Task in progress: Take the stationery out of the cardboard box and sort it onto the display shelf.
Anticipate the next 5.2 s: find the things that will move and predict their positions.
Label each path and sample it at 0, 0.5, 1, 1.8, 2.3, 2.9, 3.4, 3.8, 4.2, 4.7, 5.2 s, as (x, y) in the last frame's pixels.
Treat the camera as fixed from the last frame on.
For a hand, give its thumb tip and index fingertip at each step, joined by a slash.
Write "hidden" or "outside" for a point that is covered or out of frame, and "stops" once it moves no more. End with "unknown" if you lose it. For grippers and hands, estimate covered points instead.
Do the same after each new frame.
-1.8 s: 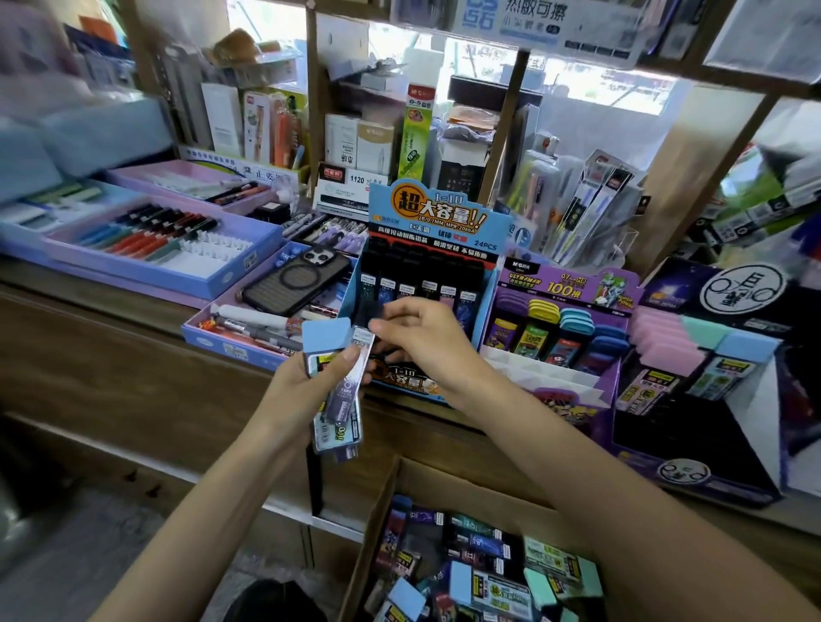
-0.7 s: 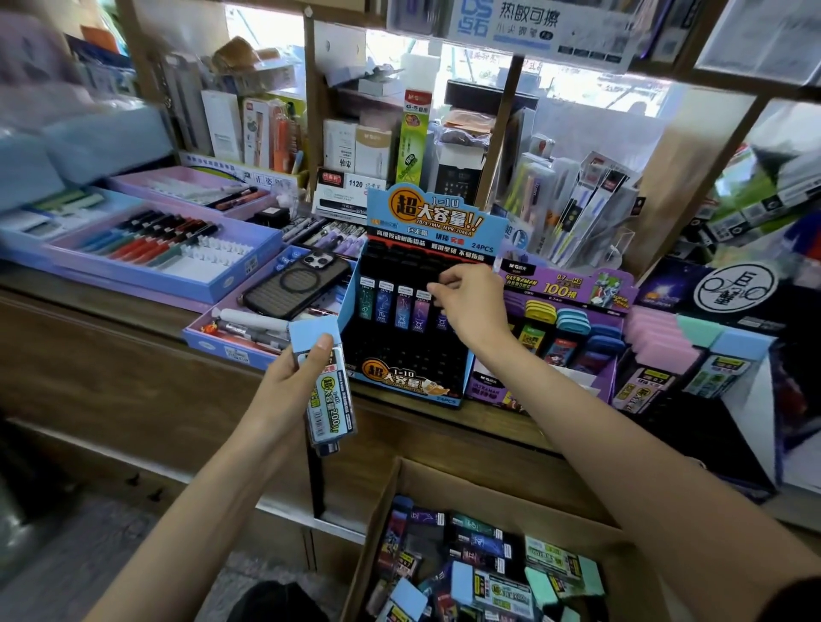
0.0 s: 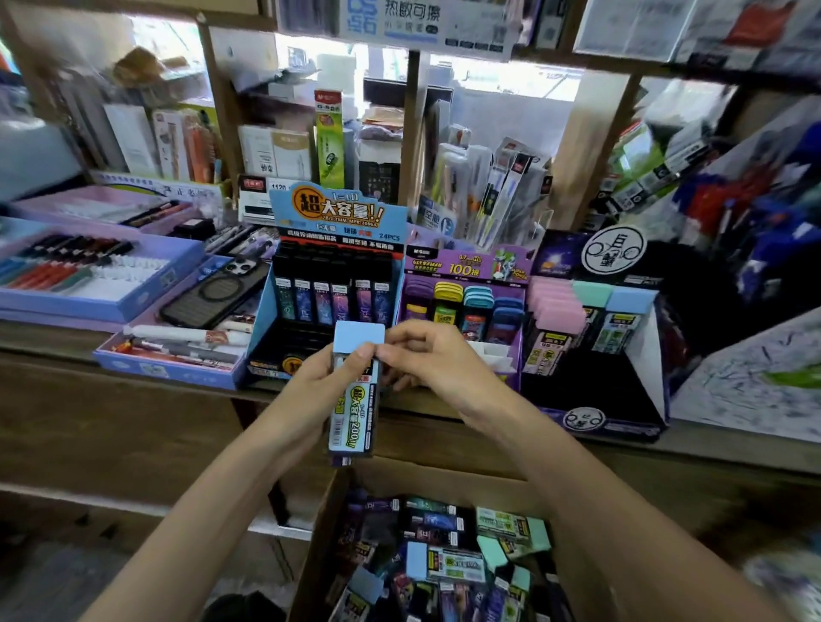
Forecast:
wide lead case with blue cap: (355, 387) (581, 335) (610, 323) (613, 332) (624, 331) stops
slim dark blue lead case: (343, 459) (443, 392) (481, 382) (482, 376) (426, 365) (361, 297) (360, 304) stops
left hand: (368, 346)/(387, 344) (463, 346)/(480, 343) (512, 347)/(518, 341) (504, 338)/(493, 325) (434, 352)/(423, 328) (310, 377)/(305, 353) (313, 375)/(306, 353) (311, 382)/(308, 368) (383, 564)/(377, 539) outside/(395, 610) outside/(393, 589)
right hand: (375, 350)/(371, 348) (620, 307)/(625, 307) (644, 306)/(637, 295) (612, 303)/(604, 291) (441, 316)/(445, 320) (356, 260)/(361, 259) (363, 270)/(366, 268) (376, 281)/(372, 263) (471, 531)/(461, 514) (499, 610)/(515, 576) (487, 589)/(520, 567)

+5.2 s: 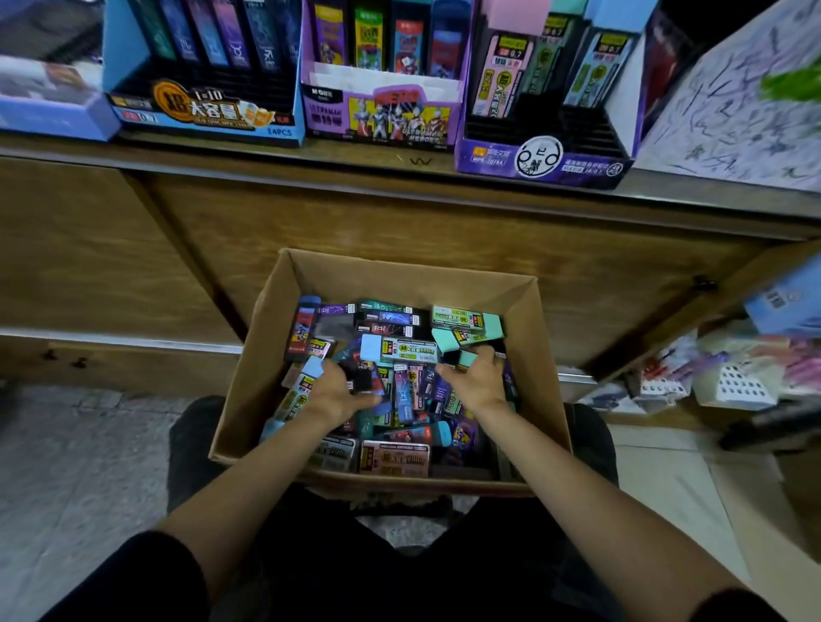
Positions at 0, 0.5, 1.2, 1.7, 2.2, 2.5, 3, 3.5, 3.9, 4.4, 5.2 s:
slim violet lead case: (454, 400) (454, 395) (439, 346) (440, 270) (376, 106) outside outside (278, 19) (282, 25) stops
wide lead case with mint cap: (463, 372) (447, 382) (421, 346) (397, 293) (266, 149) (170, 75) (136, 59) (141, 60) (189, 31) (427, 9) (560, 16)
slim teal lead case: (364, 417) (362, 394) (387, 374) (364, 336) (233, 213) (138, 155) (108, 143) (118, 146) (162, 123) (338, 79) (407, 93)
slim black lead case: hidden hidden (372, 337) (352, 289) (205, 155) (96, 80) (64, 67) (71, 67) (119, 38) (309, 40) (385, 44)
left hand: (380, 396)/(349, 371) (375, 368)/(368, 360) (412, 329)/(409, 334) (399, 292)/(404, 276) (261, 148)/(272, 141) (160, 66)/(179, 60) (115, 33)/(146, 54) (126, 47)/(149, 54) (171, 10)/(189, 14) (347, 7)/(364, 41) (427, 24)/(441, 53)
right hand: (437, 365)/(471, 349) (441, 376)/(466, 350) (424, 330)/(428, 316) (426, 243)/(432, 238) (367, 44)/(353, 42) outside outside outside outside outside outside

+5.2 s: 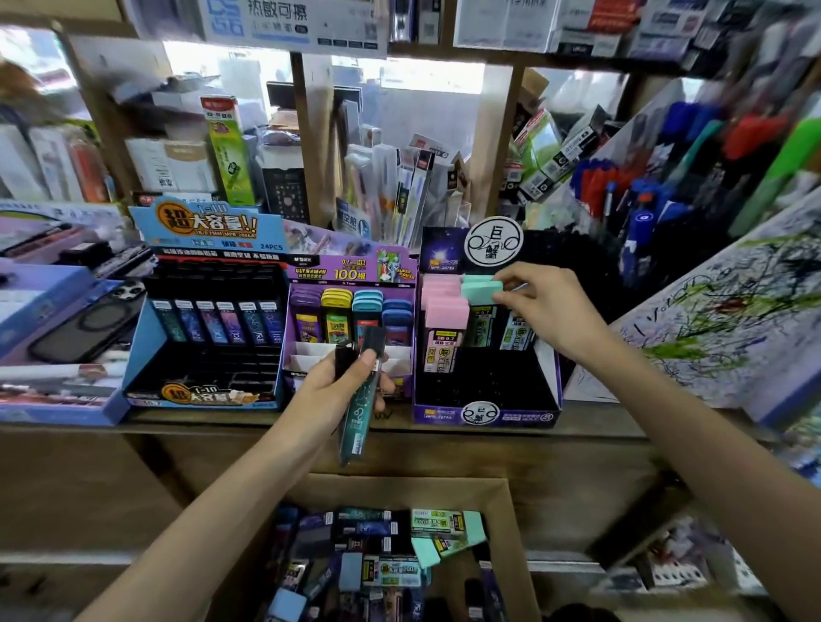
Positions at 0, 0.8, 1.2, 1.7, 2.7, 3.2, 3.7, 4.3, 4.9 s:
slim teal lead case: (362, 398) (356, 390) (287, 384) (158, 313) (159, 322) stops
slim black lead case: (344, 363) (337, 359) (258, 372) (105, 417) (130, 402) (193, 306) (185, 311) (186, 322) (185, 325)
left hand: (374, 350)/(388, 360) (367, 344)/(380, 349) (277, 359)/(301, 353) (119, 423)/(104, 394) (118, 372)/(104, 356) (151, 381)/(134, 354) (152, 382)/(135, 359) (152, 384)/(134, 357) (261, 541)/(262, 510)
right hand: (495, 295)/(490, 283) (398, 305)/(395, 314) (301, 320)/(297, 323) (153, 265)/(158, 265) (98, 332)/(104, 337) (180, 263)/(186, 260) (173, 269)/(179, 260) (169, 288)/(178, 280) (354, 506)/(353, 497)

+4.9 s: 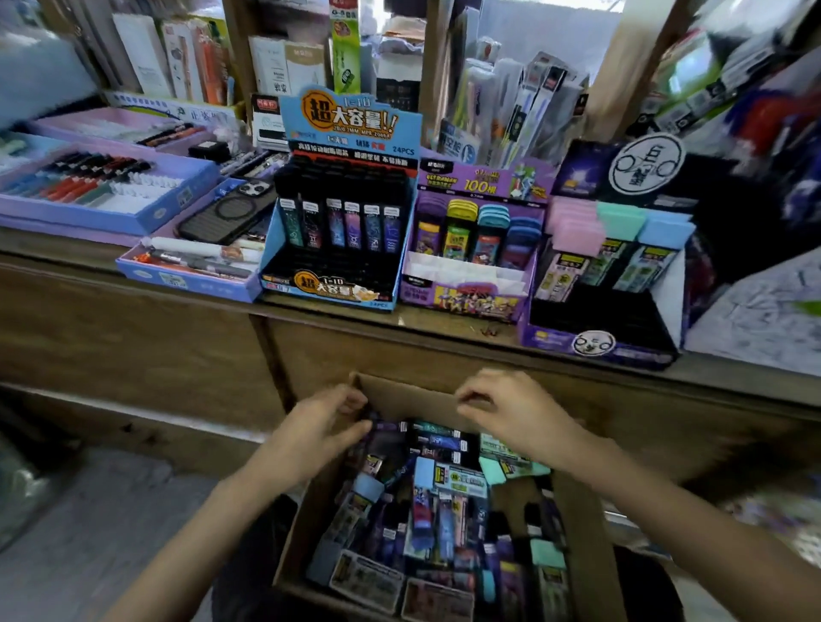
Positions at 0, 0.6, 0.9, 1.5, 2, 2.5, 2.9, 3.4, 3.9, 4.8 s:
wide lead case with blue cap: (354, 509) (367, 503) (368, 511) (368, 504) (430, 505) (435, 490) (416, 409) (291, 305) (214, 305) (240, 296)
wide lead case with blue cap: (452, 478) (452, 478) (452, 478) (447, 493) (452, 458) (453, 467) (437, 395) (319, 291) (250, 292) (287, 292)
slim dark blue lead case: hidden (478, 527) (468, 529) (476, 526) (483, 473) (473, 448) (480, 388) (391, 215) (322, 206) (329, 226)
left hand: (369, 420)/(368, 396) (383, 524)/(362, 481) (378, 526)/(359, 486) (389, 493)/(372, 462) (421, 446)/(442, 457) (449, 459)/(445, 441) (433, 390)/(430, 365) (311, 278)/(309, 260) (233, 274)/(235, 259) (274, 272)/(277, 266)
right hand: (454, 406)/(451, 399) (474, 516)/(495, 517) (457, 492)/(482, 498) (469, 502)/(476, 505) (479, 470)/(478, 469) (481, 442)/(469, 451) (484, 380)/(487, 380) (408, 198)/(410, 184) (329, 191)/(329, 183) (308, 200)/(317, 217)

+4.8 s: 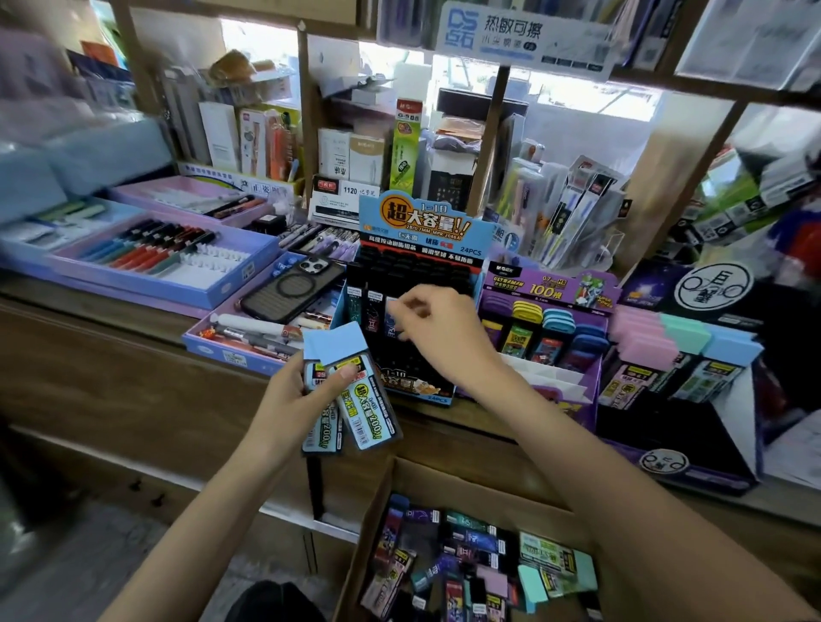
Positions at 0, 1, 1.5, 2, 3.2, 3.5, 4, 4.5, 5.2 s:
wide lead case with blue cap: (321, 398) (555, 404) (578, 387) (706, 357) (706, 381) (715, 386) stops
wide lead case with blue cap: (357, 387) (735, 365) (723, 375) (739, 380) hidden hidden hidden hidden hidden
wide lead case with pink cap: (494, 595) (494, 595) (494, 595) (494, 595) (494, 595) (494, 595) (494, 595) (494, 595) outside
blue and red Ultraman lead case: (454, 599) (454, 599) (454, 599) (454, 599) (454, 599) (454, 599) (454, 599) (454, 599) outside
wide lead case with mint cap: outside outside outside outside outside outside outside outside (461, 614)
left hand: (352, 371)/(350, 360) (582, 376)/(586, 359) (602, 365)/(610, 347) (738, 336)/(753, 322) (712, 385)/(728, 342) (736, 385)/(747, 333) (546, 586)/(539, 559) outside/(467, 608) outside/(462, 608)
right hand: (389, 301)/(392, 314) (755, 359)/(763, 348) (745, 366)/(747, 335) (777, 415)/(770, 394) (748, 457)/(736, 440) (746, 455)/(735, 444) (668, 595)/(655, 574) outside outside/(527, 606)

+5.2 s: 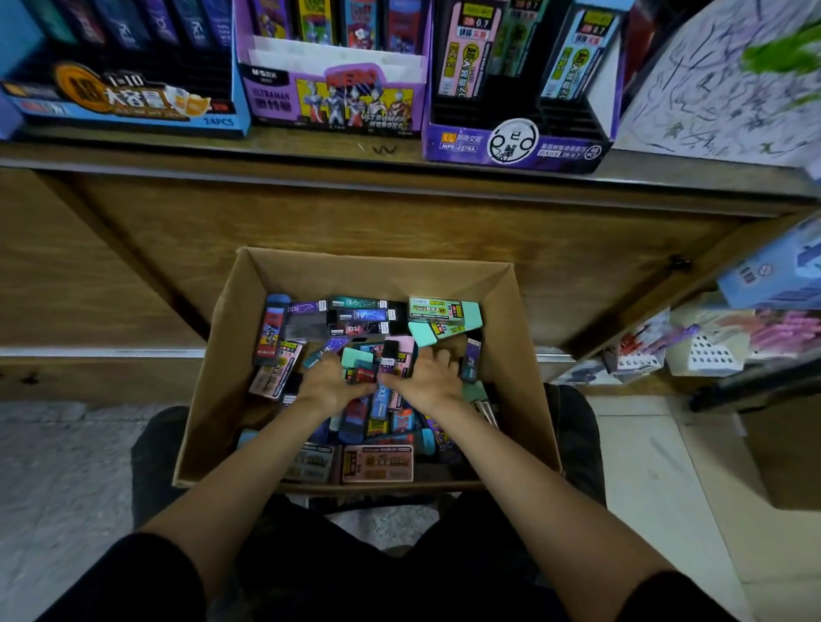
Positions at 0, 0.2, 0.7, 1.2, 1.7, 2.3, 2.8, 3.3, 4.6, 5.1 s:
slim light blue lead case: (382, 391) (381, 388) (398, 365) (420, 322) (408, 311) (213, 0) outside outside outside outside
wide lead case with pink cap: (399, 372) (392, 375) (386, 366) (405, 334) (381, 314) (199, 162) (8, 144) (21, 154) (452, 4) (478, 1)
blue and red Ultraman lead case: (358, 403) (357, 403) (339, 362) (360, 348) (352, 297) (112, 116) outside outside (265, 92) (292, 90)
wide lead case with mint cap: (354, 373) (344, 372) (306, 385) (343, 377) (347, 361) hidden hidden hidden hidden hidden
left hand: (374, 386)/(358, 370) (366, 383)/(359, 372) (337, 340)/(337, 341) (358, 326)/(363, 322) (390, 300)/(392, 287) (178, 129)/(200, 122) outside outside (232, 10)/(280, 29) (266, 11)/(306, 28)
right hand: (377, 375)/(419, 354) (373, 377)/(402, 359) (392, 366)/(400, 363) (412, 323)/(414, 319) (398, 305)/(399, 289) (273, 30)/(277, 25) outside outside outside outside

